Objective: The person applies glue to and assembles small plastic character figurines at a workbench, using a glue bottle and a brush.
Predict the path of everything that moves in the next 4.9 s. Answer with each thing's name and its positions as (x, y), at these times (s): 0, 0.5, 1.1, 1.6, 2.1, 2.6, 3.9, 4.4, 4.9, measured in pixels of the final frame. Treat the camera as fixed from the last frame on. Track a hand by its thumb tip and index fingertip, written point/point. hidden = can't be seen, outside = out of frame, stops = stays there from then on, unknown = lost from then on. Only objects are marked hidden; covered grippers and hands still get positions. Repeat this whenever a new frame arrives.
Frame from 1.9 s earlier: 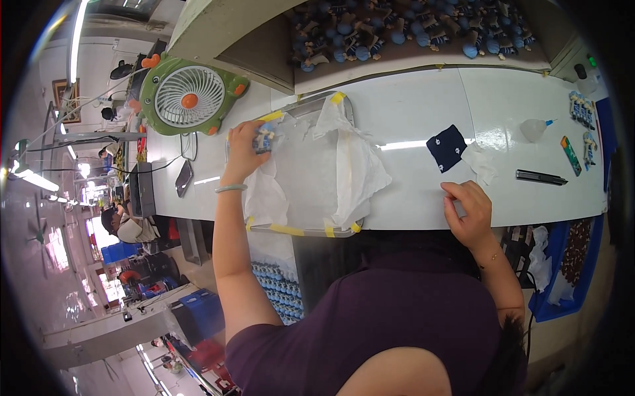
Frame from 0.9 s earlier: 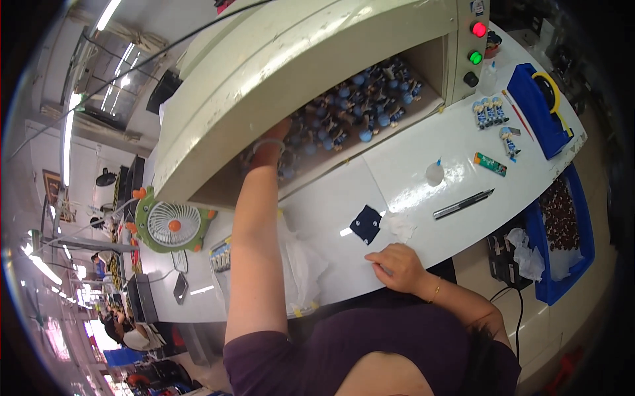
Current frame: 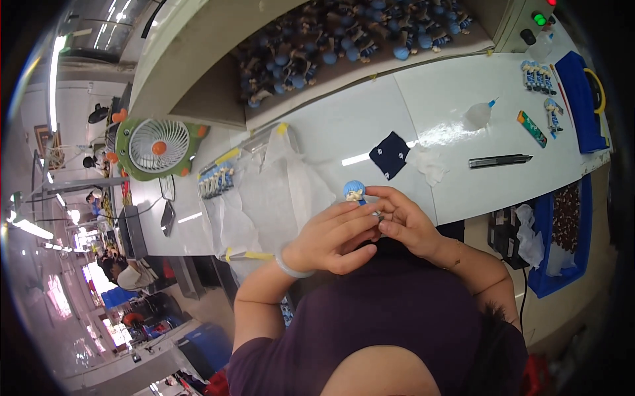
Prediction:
blue-haired figurine: (358, 199) (370, 226) (367, 241) (372, 242) (369, 240) (347, 227) (356, 270) (360, 275) (360, 277)
glue bottle with blue nozzle: (477, 116) (477, 116) (477, 116) (477, 116) (477, 116) (477, 116) (415, 219) (416, 232) (416, 238)
left hand: (371, 241)/(377, 245) (351, 230)/(352, 193) (339, 221)/(370, 222) (346, 228)/(369, 212) (350, 236)/(376, 225) (328, 220)/(350, 214) (349, 244)/(374, 261) (354, 247)/(377, 260) (353, 247)/(378, 262)
right hand: (381, 225)/(366, 193) (398, 237)/(370, 226) (383, 267)/(365, 242) (374, 273)/(377, 240) (375, 272)/(378, 238) (428, 195)/(424, 190) (427, 218)/(408, 201) (431, 229)/(414, 217) (426, 237)/(410, 232)

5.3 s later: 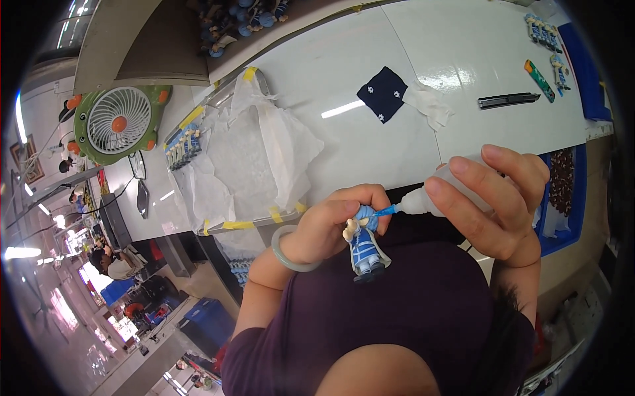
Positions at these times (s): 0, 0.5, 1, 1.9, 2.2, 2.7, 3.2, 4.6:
blue-haired figurine: (364, 244) (365, 242) (371, 237) (367, 219) (377, 202) (375, 186) (370, 192) (349, 211)
glue bottle with blue nozzle: (443, 194) (447, 195) (474, 135) (462, 132) (461, 144) (429, 165) (419, 181) (427, 158)
left hand: (353, 205)/(384, 221) (351, 203)/(383, 221) (355, 212)/(382, 218) (349, 188)/(375, 201) (344, 167)/(379, 176) (339, 150)/(366, 160) (348, 188)/(369, 167) (341, 195)/(367, 196)
right hand: (445, 192)/(432, 193) (449, 196)/(430, 207) (460, 143)/(462, 115) (447, 148)/(448, 117) (453, 168)/(443, 133) (400, 209)/(410, 160) (396, 222)/(403, 178) (435, 164)/(422, 137)

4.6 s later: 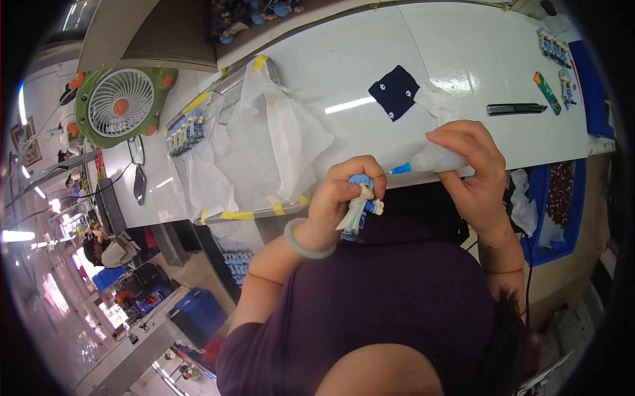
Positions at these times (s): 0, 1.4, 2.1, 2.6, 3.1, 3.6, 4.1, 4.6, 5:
blue-haired figurine: (357, 207) (351, 208) (353, 206) (355, 202) (369, 203) (362, 186) (345, 170) (360, 182) (333, 175)
glue bottle with blue nozzle: (439, 158) (441, 171) (441, 173) (441, 178) (503, 63) (500, 55) stops
left hand: (350, 190)/(376, 193) (347, 177)/(371, 198) (348, 171)/(371, 192) (345, 168)/(374, 189) (352, 169)/(384, 176) (346, 162)/(359, 136) (312, 157)/(333, 142) (338, 198)/(343, 150) (303, 144)/(347, 150)
right hand: (444, 166)/(434, 138) (445, 181)/(434, 152) (444, 182)/(436, 161) (442, 184)/(432, 170) (497, 69)/(498, 50) (503, 101)/(528, 84) (366, 199)/(362, 184) (366, 218)/(381, 185) (499, 118)/(498, 111)

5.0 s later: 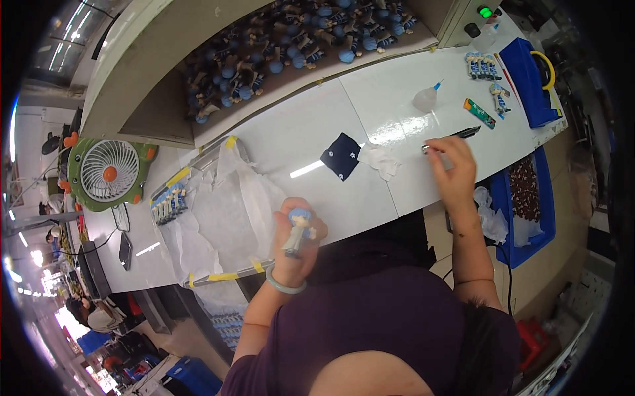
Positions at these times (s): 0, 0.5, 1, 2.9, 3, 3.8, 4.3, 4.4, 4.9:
blue-haired figurine: (298, 232) (330, 247) (306, 223) (326, 236) (325, 234) (325, 227) (323, 227) stops
crumpled white tissue: (379, 159) (370, 169) (366, 202) (396, 117) stops
black utility knife: (456, 138) (456, 138) (456, 138) (344, 257) (343, 256) (346, 247) (343, 242) (342, 242) (342, 249)
left hand: (271, 210)/(306, 210) (340, 231)/(333, 222) (307, 211)/(296, 202) (342, 262)/(332, 204) (341, 262)/(332, 204) (336, 253)/(331, 199) (335, 248)/(324, 199) (335, 250)/(323, 200) (334, 259)/(320, 201)
right hand: (430, 154)/(428, 149) (389, 177)/(384, 173) (380, 200)/(371, 198) (331, 275)/(343, 256) (331, 274)/(343, 255) (332, 262)/(348, 245) (331, 260)/(342, 238) (330, 260)/(341, 239) (330, 264)/(344, 248)

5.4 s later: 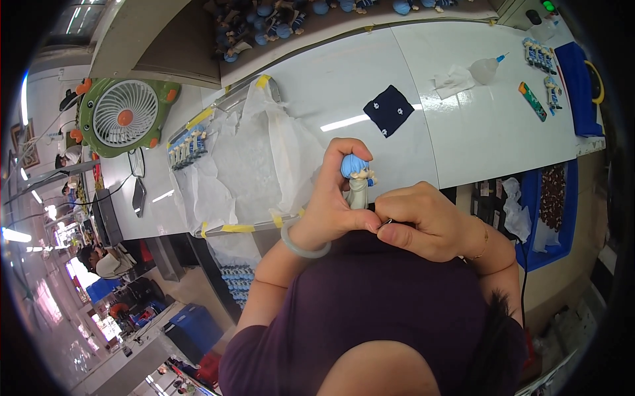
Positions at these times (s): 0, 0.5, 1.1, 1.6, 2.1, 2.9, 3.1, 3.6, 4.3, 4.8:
blue-haired figurine: (357, 183) (364, 203) (368, 214) (366, 210) (367, 209) (345, 204) (378, 193) (366, 194) (361, 199) (361, 199)
black utility knife: (389, 222) (420, 175) (428, 190) (430, 188) (432, 188) (451, 165) (417, 173) (439, 175) (437, 181) (435, 184)
left hand: (384, 234)/(362, 153) (360, 196)/(376, 171) (371, 219)/(370, 187) (373, 216)/(369, 186) (373, 215)/(370, 185) (344, 191)/(355, 169) (365, 180)/(387, 159) (383, 211)/(381, 158) (375, 207)/(370, 167) (374, 207)/(370, 169)
right hand: (379, 237)/(388, 234) (407, 192)/(409, 189) (386, 214)/(413, 206) (386, 209)/(413, 203) (387, 207)/(413, 202) (432, 181)/(435, 174) (415, 176)/(415, 169) (390, 196)/(415, 185) unknown

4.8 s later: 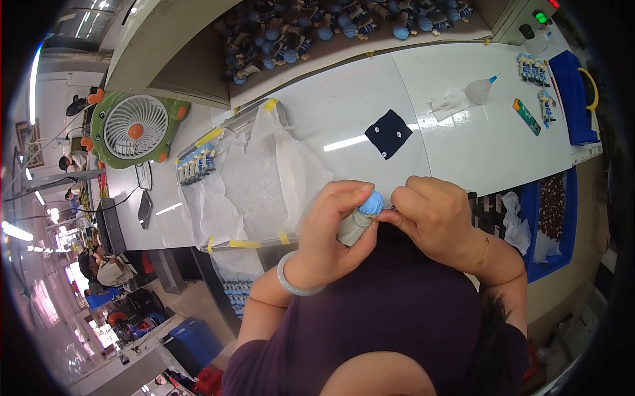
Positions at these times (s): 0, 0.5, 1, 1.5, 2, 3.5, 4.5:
blue-haired figurine: (360, 218) (360, 217) (359, 217) (359, 216) (358, 217) (357, 218) (347, 206)
black utility knife: (429, 203) (429, 203) (426, 202) (423, 204) (422, 204) (426, 206) (402, 206)
left hand: (372, 225)/(368, 191) (371, 223)/(368, 190) (370, 226)/(364, 189) (371, 227)/(363, 189) (370, 227)/(362, 190) (368, 224)/(363, 193) (351, 225)/(366, 188)
right hand: (385, 216)/(409, 212) (383, 216)/(410, 212) (380, 218)/(404, 211) (379, 219)/(402, 212) (379, 218)/(402, 211) (383, 216)/(407, 213) (374, 229)/(388, 208)

